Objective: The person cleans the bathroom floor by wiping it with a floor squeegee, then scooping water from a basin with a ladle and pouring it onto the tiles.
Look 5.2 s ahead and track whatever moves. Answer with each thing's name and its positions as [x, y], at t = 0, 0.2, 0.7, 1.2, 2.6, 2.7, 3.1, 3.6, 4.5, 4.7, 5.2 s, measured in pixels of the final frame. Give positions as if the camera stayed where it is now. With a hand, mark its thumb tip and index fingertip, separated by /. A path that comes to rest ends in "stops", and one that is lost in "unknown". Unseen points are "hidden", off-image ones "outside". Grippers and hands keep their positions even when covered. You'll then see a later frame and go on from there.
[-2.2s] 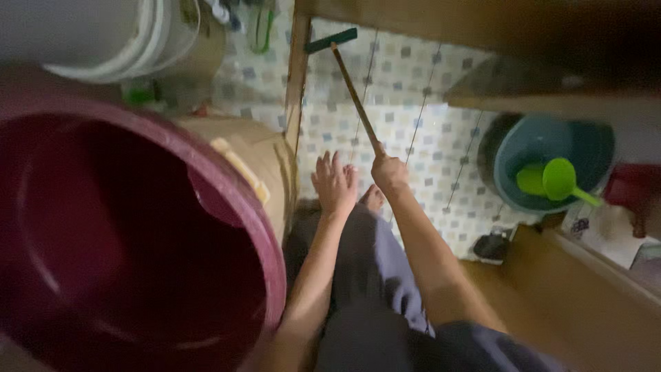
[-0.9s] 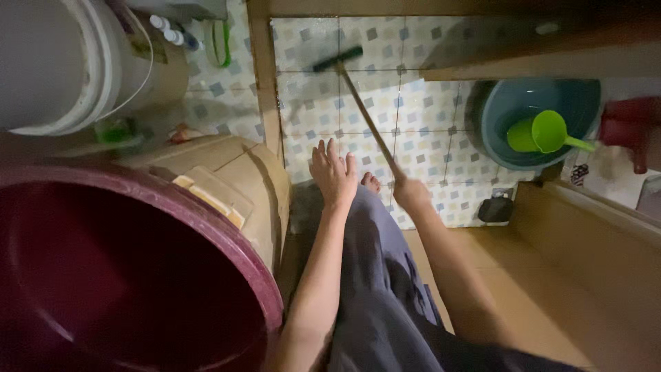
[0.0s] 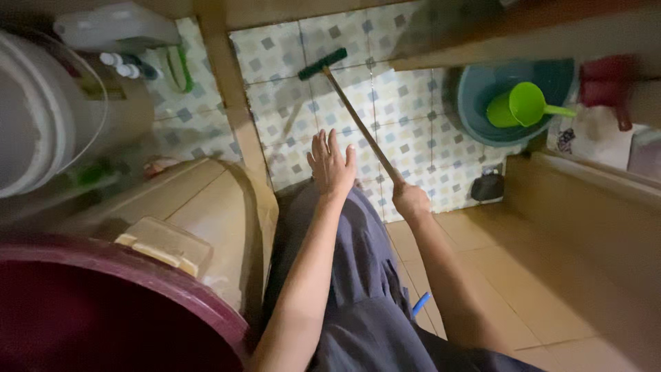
long-handled floor squeegee with green head: [358, 122] [366, 138] [367, 95] [365, 97] [386, 137] [386, 138] [373, 131] [391, 172] [389, 124] [404, 159] [424, 153]
left hand: [350, 147]/[331, 130] [349, 150]/[332, 132] [336, 152]/[318, 135] [339, 162]/[324, 143] [354, 160]/[342, 141] [358, 161]/[344, 141] [356, 164]/[343, 143] [349, 163]/[334, 144] [354, 184]/[344, 161] [360, 183]/[349, 159] [388, 185]/[381, 161]
right hand: [396, 183]/[395, 170] [398, 201]/[398, 186] [388, 160]/[389, 147] [383, 163]/[385, 149] [407, 205]/[411, 190] [410, 203]/[414, 190] [401, 200]/[401, 182] [425, 232]/[422, 214] [399, 191]/[402, 177] [416, 220]/[421, 205] [426, 213]/[432, 201]

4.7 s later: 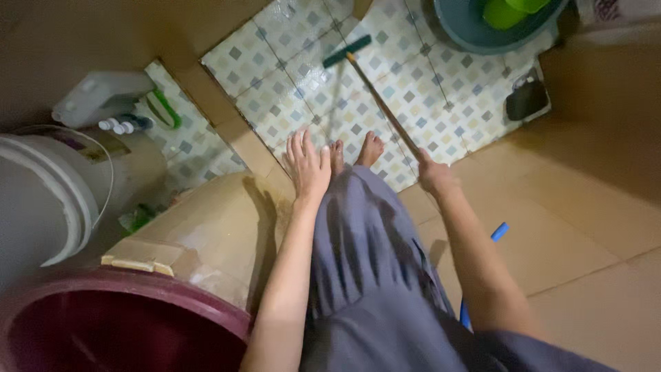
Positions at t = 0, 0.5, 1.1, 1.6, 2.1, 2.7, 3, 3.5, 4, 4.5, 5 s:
long-handled floor squeegee with green head: [384, 106] [403, 91] [412, 102] [424, 94] [422, 69] [418, 53] [414, 88] [419, 93] [423, 98] [417, 89] [453, 79]
left hand: [326, 149]/[307, 129] [356, 139]/[340, 118] [376, 132]/[361, 109] [383, 135]/[369, 110] [386, 138]/[374, 115] [382, 131]/[369, 106] [384, 129]/[372, 106] [375, 129]/[362, 106] [376, 140]/[363, 115] [426, 164]/[415, 130] [433, 119]/[430, 106]
right hand: [419, 165]/[421, 147] [427, 154]/[432, 139] [428, 170]/[433, 157] [437, 160]/[440, 153] [429, 131]/[433, 125] [428, 124]/[432, 121] [427, 153]/[427, 156] [432, 156]/[435, 154] [430, 162]/[427, 164] [405, 111]/[395, 116] [430, 93]/[425, 94]

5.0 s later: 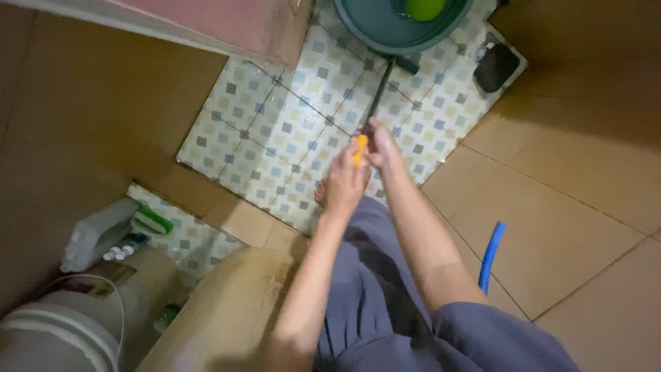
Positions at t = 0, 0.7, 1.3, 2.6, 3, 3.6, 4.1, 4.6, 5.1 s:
long-handled floor squeegee with green head: [375, 106] [372, 110] [334, 128] [305, 151] [353, 147] [445, 115] [487, 81] [478, 60] [457, 122]
left hand: [361, 162]/[355, 149] [365, 158]/[363, 153] [335, 174]/[335, 173] [310, 190]/[308, 185] [364, 184]/[360, 185] [484, 163]/[462, 121] [460, 87]/[449, 64] [464, 59]/[460, 36] [441, 66]/[443, 44]
right hand: [368, 120]/[362, 125] [358, 124]/[359, 136] [328, 145]/[331, 157] [307, 160]/[314, 167] [349, 154]/[352, 163] [446, 133]/[438, 136] [465, 152]/[467, 149] [447, 131]/[452, 126] [420, 190]/[426, 185]

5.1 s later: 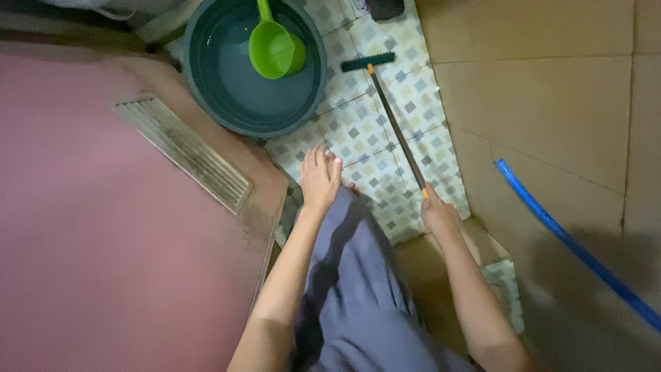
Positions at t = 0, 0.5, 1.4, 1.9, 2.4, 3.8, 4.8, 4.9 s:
long-handled floor squeegee with green head: [397, 129] [416, 158] [403, 133] [398, 145] [401, 172] outside outside outside
left hand: [338, 160]/[324, 145] [373, 186]/[362, 169] [381, 208]/[378, 187] [384, 209]/[379, 185] [371, 207]/[360, 177] [327, 80]/[305, 61] [267, 105]/[252, 102] [262, 109]/[248, 107]
right hand: [427, 201]/[429, 185] [436, 229]/[440, 212] [419, 197]/[421, 186] [424, 201]/[424, 216] [426, 233]/[427, 215] outside [314, 33]/[313, 23] [302, 39]/[295, 24]

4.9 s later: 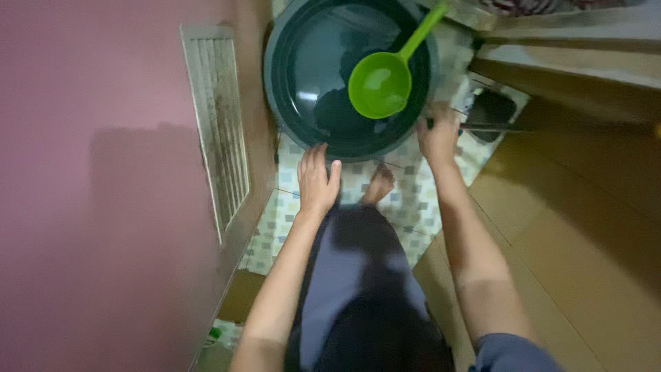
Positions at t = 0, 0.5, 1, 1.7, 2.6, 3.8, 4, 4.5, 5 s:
green plastic water ladle: [380, 85] [380, 85] [371, 80] [382, 109] [435, 264] outside outside outside outside
left hand: [338, 163]/[324, 143] [317, 139]/[306, 126] [322, 152]/[311, 138] [337, 186]/[333, 169] [366, 262]/[370, 244] outside outside outside outside
right hand: [422, 121]/[430, 104] [392, 73]/[399, 58] [387, 102]/[403, 89] [379, 141]/[377, 142] [421, 273]/[418, 267] outside outside outside outside

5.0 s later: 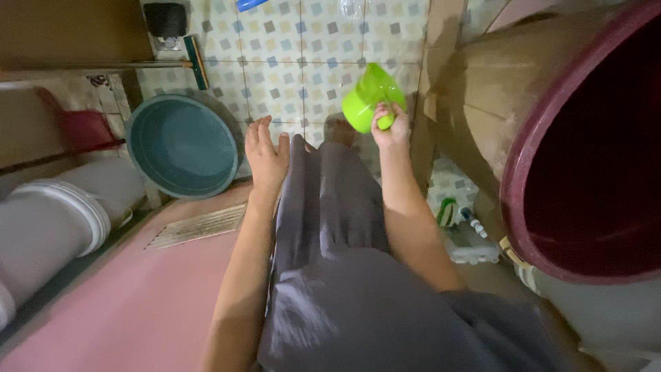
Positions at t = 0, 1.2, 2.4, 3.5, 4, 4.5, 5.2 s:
long-handled floor squeegee with green head: [103, 65] [103, 65] [103, 65] [103, 65] [111, 63] [105, 54] [202, 59]
green plastic water ladle: [373, 98] [376, 86] [102, 137] [24, 180] [5, 170] [9, 162] [53, 85]
left hand: [283, 135]/[269, 119] [272, 149]/[258, 135] [158, 144]/[168, 136] [73, 181]/[80, 175] [54, 183]/[65, 177] [60, 182]/[68, 176] [101, 130]/[110, 130]
right hand: [395, 103]/[386, 99] [368, 98]/[366, 100] [169, 144]/[179, 148] outside outside outside [162, 79]/[160, 84]

